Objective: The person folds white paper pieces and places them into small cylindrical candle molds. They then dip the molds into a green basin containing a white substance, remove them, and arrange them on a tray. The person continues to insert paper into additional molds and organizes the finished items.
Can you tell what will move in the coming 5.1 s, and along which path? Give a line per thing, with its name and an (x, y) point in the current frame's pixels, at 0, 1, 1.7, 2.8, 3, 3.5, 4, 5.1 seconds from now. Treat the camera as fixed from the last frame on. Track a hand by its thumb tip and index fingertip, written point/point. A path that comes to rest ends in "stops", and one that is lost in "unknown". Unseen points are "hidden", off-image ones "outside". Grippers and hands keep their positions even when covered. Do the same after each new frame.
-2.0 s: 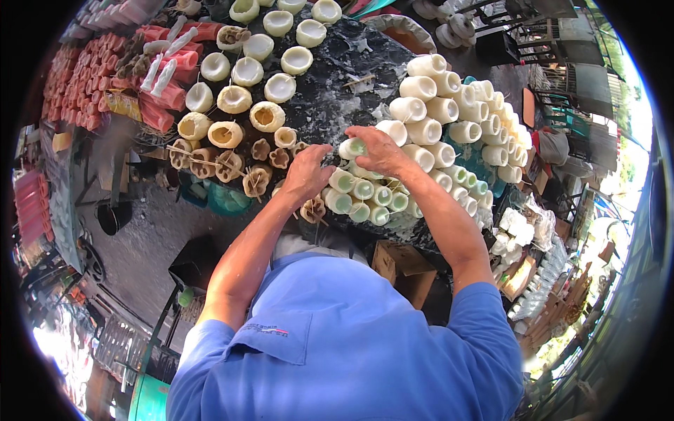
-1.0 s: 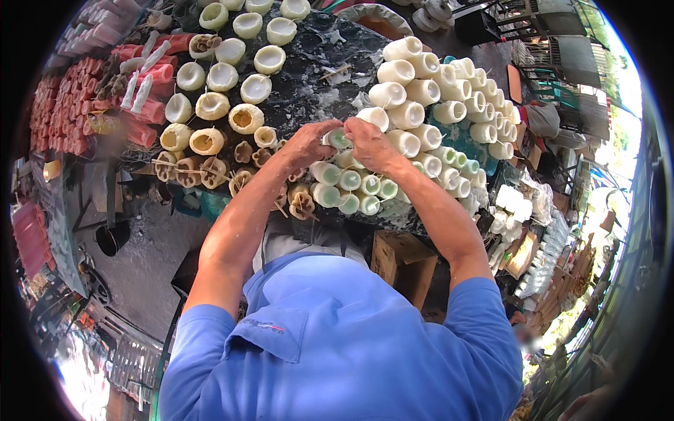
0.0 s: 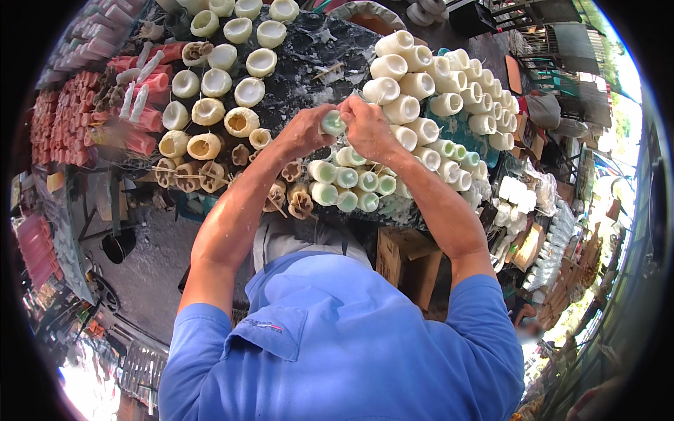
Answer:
small pale green cylindrical candle mold: (333, 123) (325, 125) (329, 147) (333, 152) stops
left hand: (331, 139)/(338, 112) (328, 137)/(328, 110) (325, 160)/(332, 136) (305, 171)/(303, 145) (321, 210)/(322, 188) (276, 246)/(270, 231) (215, 264)/(207, 257) (261, 289)/(251, 282)
right hand: (344, 113)/(346, 114) (330, 134)/(326, 114) (341, 147)/(328, 132) (391, 232)/(399, 222) (384, 224)/(400, 214) (393, 210)/(401, 197) (400, 234)/(411, 225) (407, 245)/(411, 236)

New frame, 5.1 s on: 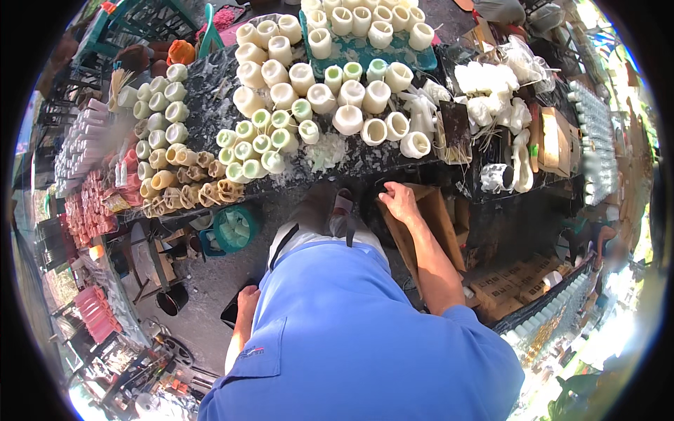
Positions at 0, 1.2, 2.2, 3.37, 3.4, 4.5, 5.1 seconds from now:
short white wax stick: hidden hidden (434, 102) (430, 114) (435, 116) (417, 136) hidden
left hand: (260, 290)/(254, 287) (236, 167)/(230, 152) (400, 115)/(396, 106) (426, 113)/(413, 113) (423, 112)/(411, 111) (394, 114)/(395, 116) (393, 111)/(396, 114)
right hand: (380, 197)/(385, 187) (389, 196)/(397, 188) (429, 104)/(433, 107) (440, 113)/(439, 114) (445, 115)/(444, 116) (415, 142)/(421, 136) (396, 144)/(404, 134)

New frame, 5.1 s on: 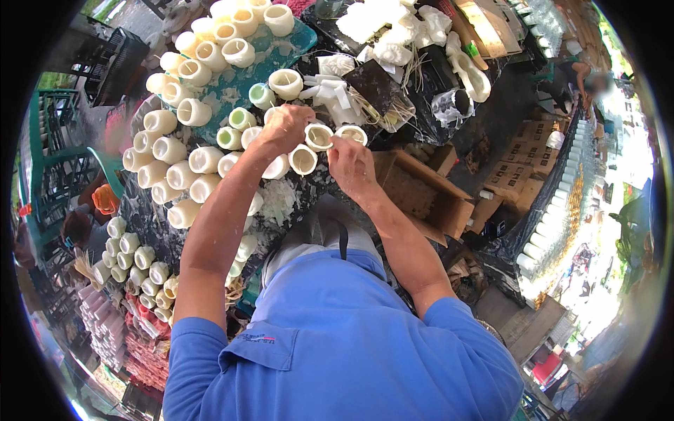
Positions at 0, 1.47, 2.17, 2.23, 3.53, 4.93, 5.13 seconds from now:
left hand: (305, 121)/(310, 121) (309, 133)/(303, 136) (312, 140)/(317, 140) (311, 141)/(314, 142) (312, 138)/(333, 112) (317, 141)/(315, 142) (320, 141)/(317, 141)
right hand: (330, 152)/(331, 139) (323, 158)/(330, 156) (325, 164)/(328, 156) (324, 161)/(327, 150) (329, 143)/(332, 141) (352, 97)/(354, 92) (351, 112)/(352, 111)

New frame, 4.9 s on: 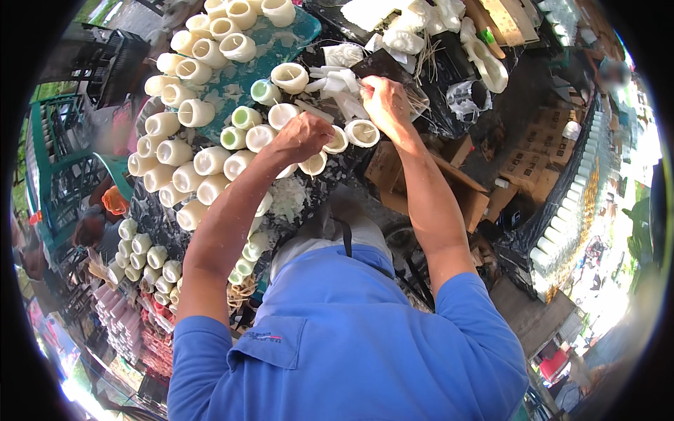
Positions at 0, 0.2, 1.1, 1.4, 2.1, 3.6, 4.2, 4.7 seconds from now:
short white wax stick: (364, 88) (360, 88) (343, 120) (354, 124) (342, 159) hidden hidden (415, 184)
left hand: (326, 137)/(324, 138) (329, 137)/(326, 137) (336, 126)/(334, 124) (312, 133)/(311, 128) (318, 153)/(318, 141) (317, 137)/(313, 132) (308, 143)/(306, 134) (318, 138)/(317, 135)
right hand: (362, 90)/(363, 84) (361, 104)/(362, 103) (340, 109)/(338, 114) (349, 129)/(346, 123) (345, 162)/(343, 150) (408, 196)/(416, 188) (393, 170)/(407, 165) (417, 178)/(412, 177)

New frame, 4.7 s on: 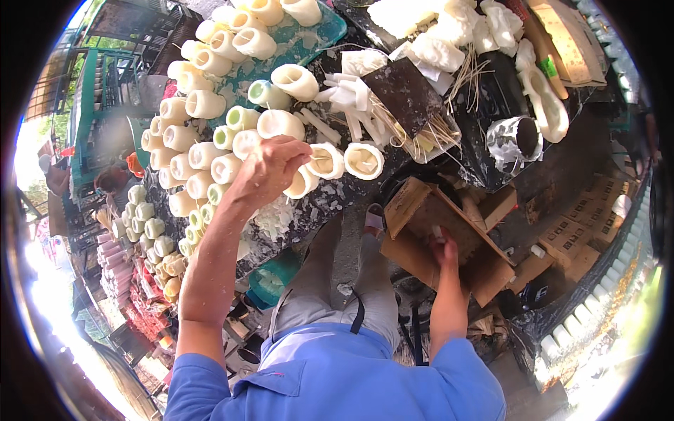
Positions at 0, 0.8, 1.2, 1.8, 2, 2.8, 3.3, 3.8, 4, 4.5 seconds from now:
short white wax stick: (438, 234) (361, 190) (344, 193) (352, 200) (357, 201) (350, 174) (346, 157) hidden hidden hidden
small white wax piece: hidden hidden hidden hidden hidden hidden hidden hidden (361, 105) (346, 171)
left hand: (306, 157)/(307, 152) (327, 145)/(334, 143) (331, 145)/(340, 142) (316, 142)/(323, 137) (321, 145)/(322, 147) (328, 143)/(331, 143) (311, 147)/(320, 141) (305, 146)/(313, 138) (309, 148)/(317, 141) (322, 149)/(326, 147)
right hand: (442, 228)/(438, 225) (343, 171)/(345, 165) (330, 189)/(339, 180) (343, 195)/(344, 179) (342, 185)/(347, 173) (334, 174)/(337, 167) (345, 161)/(351, 144) (369, 106)/(378, 114) (368, 100)/(379, 108) (338, 161)/(344, 156)

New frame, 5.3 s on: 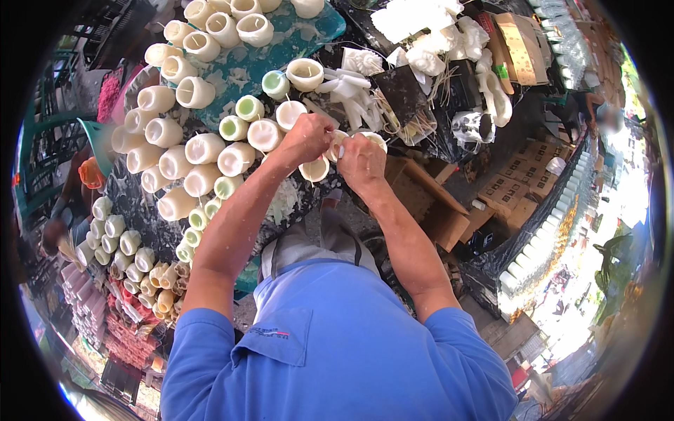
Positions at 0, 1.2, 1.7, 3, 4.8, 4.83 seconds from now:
small white wax piece: (341, 152) (357, 187) (341, 155) hidden hidden hidden
left hand: (328, 133)/(329, 134) (317, 144)/(335, 126) (313, 144)/(339, 129) (314, 134)/(334, 125) (349, 106)/(352, 108) (350, 103)/(355, 105)
right hand: (343, 146)/(346, 148) (344, 179)/(347, 175) (336, 165)/(344, 156) (334, 173)/(343, 162) (399, 175)/(395, 165) (400, 175)/(396, 164)

